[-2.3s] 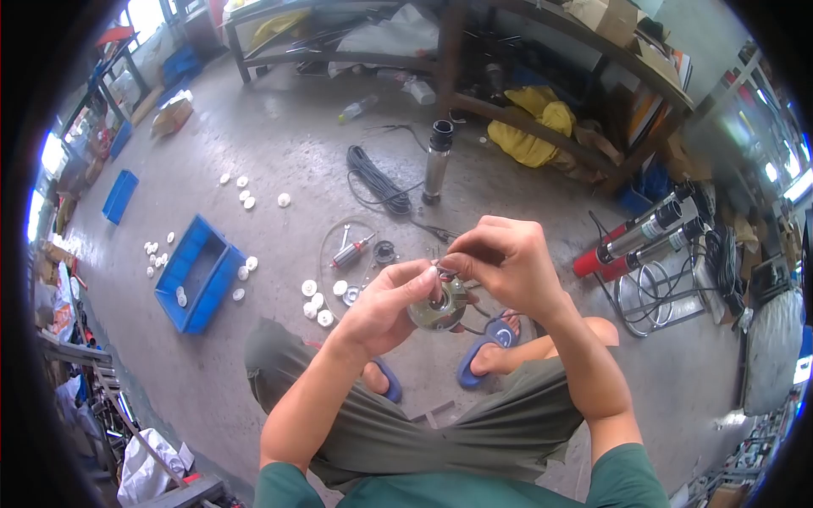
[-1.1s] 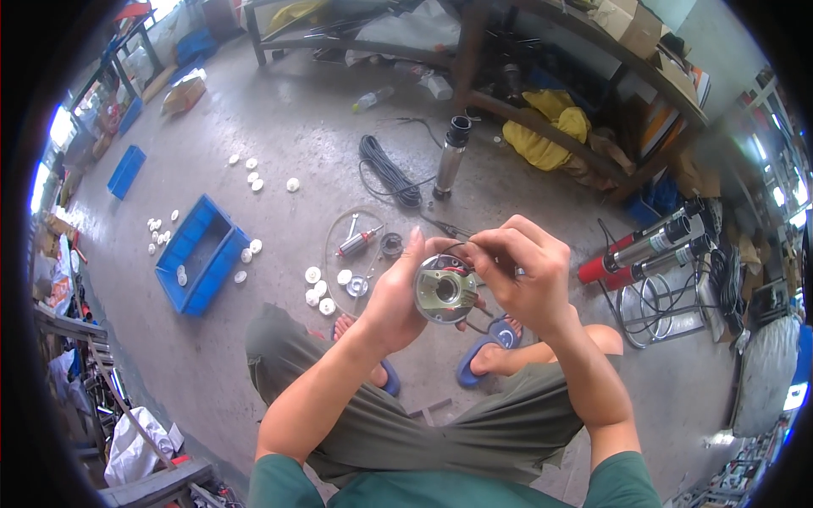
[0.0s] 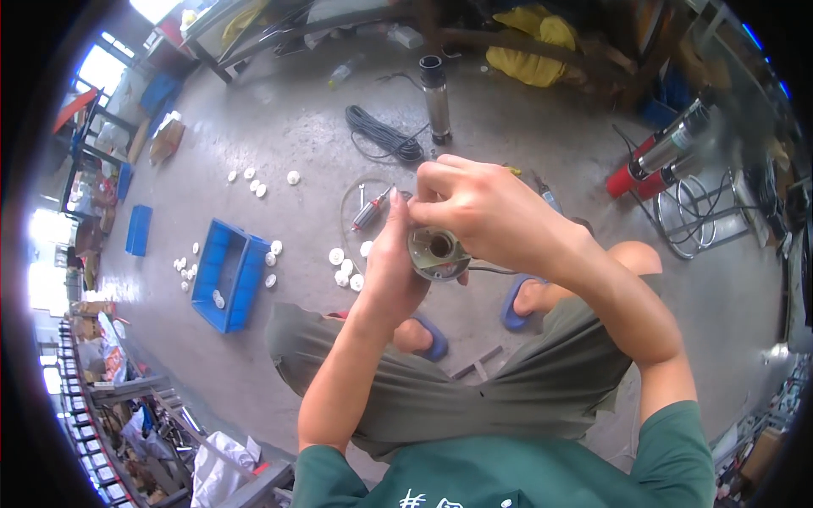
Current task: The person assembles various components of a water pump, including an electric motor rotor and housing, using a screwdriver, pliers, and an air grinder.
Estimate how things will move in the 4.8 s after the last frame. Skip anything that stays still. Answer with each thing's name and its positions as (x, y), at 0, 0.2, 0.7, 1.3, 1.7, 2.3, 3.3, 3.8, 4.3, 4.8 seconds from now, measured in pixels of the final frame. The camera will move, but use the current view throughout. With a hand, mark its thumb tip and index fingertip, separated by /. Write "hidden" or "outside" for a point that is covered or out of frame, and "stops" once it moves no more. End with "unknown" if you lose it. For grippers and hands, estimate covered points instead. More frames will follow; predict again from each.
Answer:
round metal motor end cap with cable: (438, 249) (433, 248) (426, 249) (422, 239) (426, 242) (424, 244) (433, 242) (429, 236) (421, 234) (424, 240)
left hand: (393, 191)/(451, 199) (383, 195)/(440, 199) (397, 198)/(446, 194) (384, 197)/(413, 192) (374, 196)/(418, 184) (381, 194)/(426, 187) (397, 201)/(416, 195) (367, 196)/(424, 181) (371, 196)/(415, 189) (377, 198)/(423, 189)
right hand: (446, 221)/(417, 217) (435, 222)/(411, 200) (422, 206)/(411, 188) (431, 180)/(426, 169) (420, 196)/(405, 189) (424, 204)/(404, 199) (435, 170)/(439, 165) (433, 179)/(437, 170) (426, 202)/(434, 196) (430, 201)/(439, 194)

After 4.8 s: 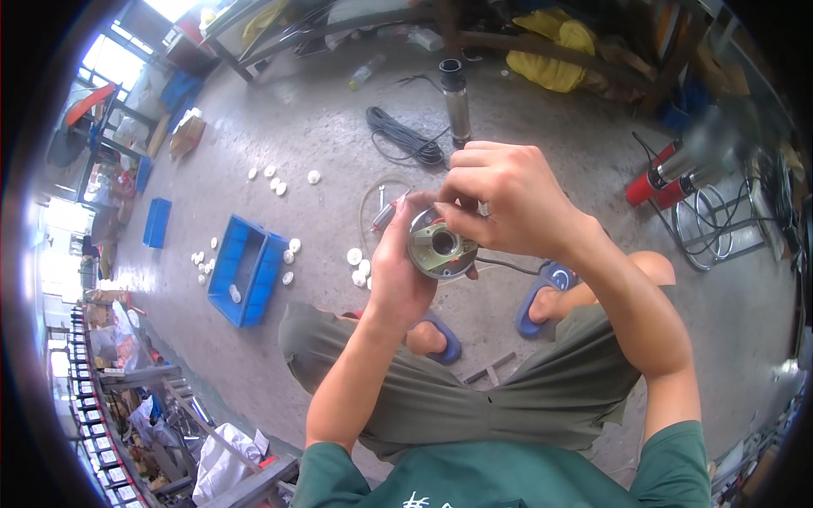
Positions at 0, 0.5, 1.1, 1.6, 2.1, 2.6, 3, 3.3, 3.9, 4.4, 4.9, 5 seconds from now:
round metal motor end cap with cable: (442, 244) (449, 249) (445, 253) (434, 248) (432, 248) (436, 250) (435, 252) (432, 245) (425, 238) (424, 233) (414, 240) (417, 238)
left hand: (396, 201)/(442, 193) (411, 202)/(458, 204) (404, 202)/(453, 201) (402, 197)/(447, 195) (401, 196)/(452, 196) (399, 194)/(453, 197) (394, 196)/(449, 200) (398, 201)/(445, 200) (393, 206)/(427, 196) (392, 206)/(424, 194) (395, 202)/(432, 194) (396, 202)/(435, 196)
right hand: (448, 205)/(457, 199) (462, 218)/(455, 211) (446, 216)/(436, 209) (436, 212)/(420, 201) (435, 207)/(422, 192) (438, 213)/(415, 200) (427, 216)/(410, 201) (417, 211)/(426, 197) (439, 249)/(428, 197) (448, 240)/(426, 198) (430, 227)/(420, 199) (427, 206)/(421, 193)

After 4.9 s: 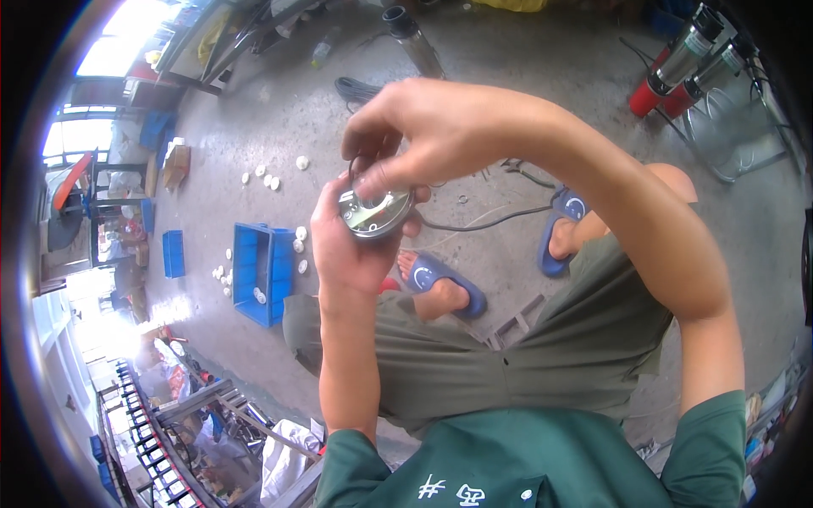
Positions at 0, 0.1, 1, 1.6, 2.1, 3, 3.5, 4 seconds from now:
round metal motor end cap with cable: (375, 207) (377, 204) (390, 206) (397, 203) (398, 213) (294, 211) (291, 230) (315, 181)
left hand: (343, 172)/(381, 151) (344, 172)/(385, 152) (334, 161)/(398, 156) (353, 169)/(401, 148) (362, 180)/(402, 166) (266, 202)/(291, 175) (265, 220)/(285, 192) (281, 174)/(299, 151)
right hand: (371, 191)/(362, 162) (363, 169)/(361, 156) (368, 175)/(363, 167) stops

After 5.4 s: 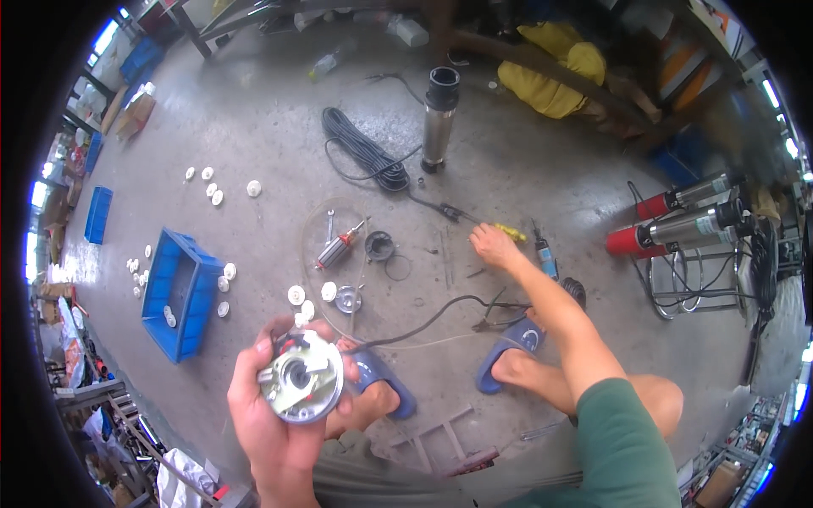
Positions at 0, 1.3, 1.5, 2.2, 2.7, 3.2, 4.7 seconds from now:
round metal motor end cap with cable: (302, 377) (346, 350) (345, 368) (350, 355) (354, 342) (365, 346) (393, 362)
silver snap-ring pliers: (489, 237) (435, 377) (422, 386) (408, 392) (411, 387) (413, 391) (516, 305)
left hand: (257, 338)/(292, 314) (274, 332)/(294, 285) (275, 353)/(290, 298) (293, 346)/(306, 294) (304, 334)/(319, 290) (322, 322)/(364, 279) (363, 328)/(396, 293)
right hand: (479, 242)/(478, 238) (448, 446)/(479, 432) (439, 459)/(472, 435) (418, 468)/(439, 452) (422, 451)/(430, 456) (432, 455)/(443, 467) (509, 304)/(517, 297)

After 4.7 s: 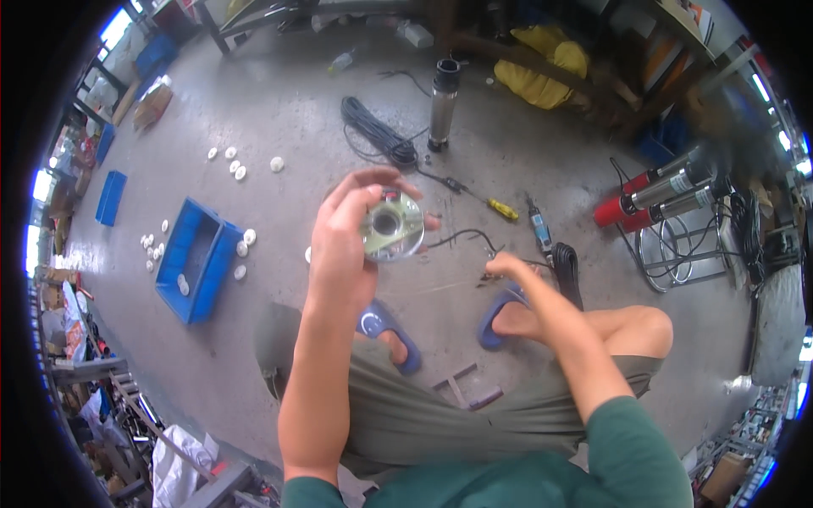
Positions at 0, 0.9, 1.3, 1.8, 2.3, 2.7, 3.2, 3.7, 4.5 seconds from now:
round metal motor end cap with cable: (390, 226) (338, 215) (405, 213) (425, 225) (423, 226) (399, 116) (389, 231) (361, 229) (366, 231)
silver snap-ring pliers: (493, 268) (469, 229) stops
left hand: (371, 189)/(394, 175) (312, 189)/(326, 166) (371, 186)/(385, 147) (411, 211)/(424, 173) (403, 216)/(406, 175) (414, 120)/(394, 84) (391, 228)/(383, 220) (367, 233)/(357, 211) (370, 240)/(354, 213)
right hand: (487, 267)/(494, 263) (500, 209)/(502, 199) (462, 251)/(466, 223) (438, 265)/(441, 249) (430, 256)/(463, 217) (442, 140)/(430, 141) (448, 202)/(444, 199) (413, 214)/(408, 205) (371, 241)/(375, 247)

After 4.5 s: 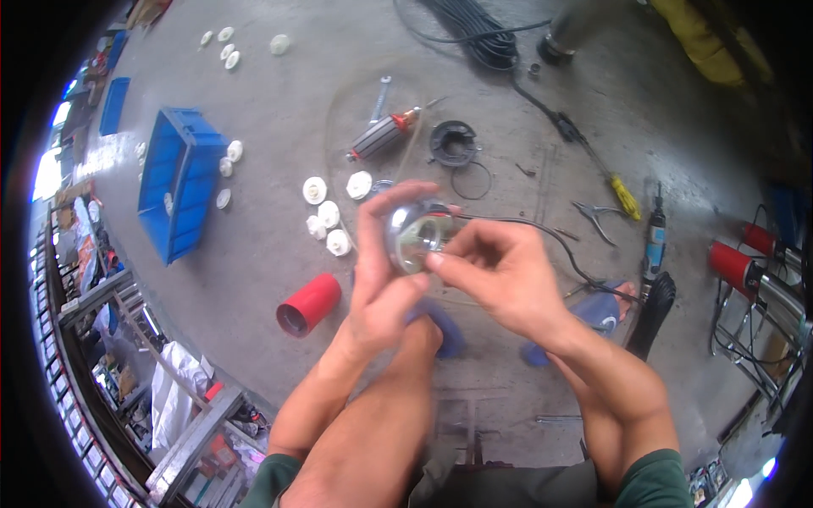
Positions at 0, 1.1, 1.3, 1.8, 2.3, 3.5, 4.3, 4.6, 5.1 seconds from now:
round metal motor end cap with cable: (423, 237) (408, 209) (406, 217) (413, 217) (423, 218) (387, 224) (372, 220) stops
small carbon brush with wire lead: (526, 170) (526, 170) (526, 170) (526, 170) (526, 170) (500, 181) (504, 176) (464, 210) (455, 226)
left hand: (428, 264)/(406, 183) (416, 236)/(402, 156) (418, 239)/(399, 168) (422, 240)/(403, 171) (428, 236)/(405, 173) (392, 259)/(371, 182) (400, 234)/(353, 181) stops
right hand: (430, 261)/(435, 266) (534, 161)/(537, 158) (468, 192)/(469, 189) (424, 227)/(422, 227) (428, 226)/(430, 228) (496, 174)/(505, 168) (484, 181)/(483, 174) (447, 220)/(442, 202) (431, 240)/(437, 225)

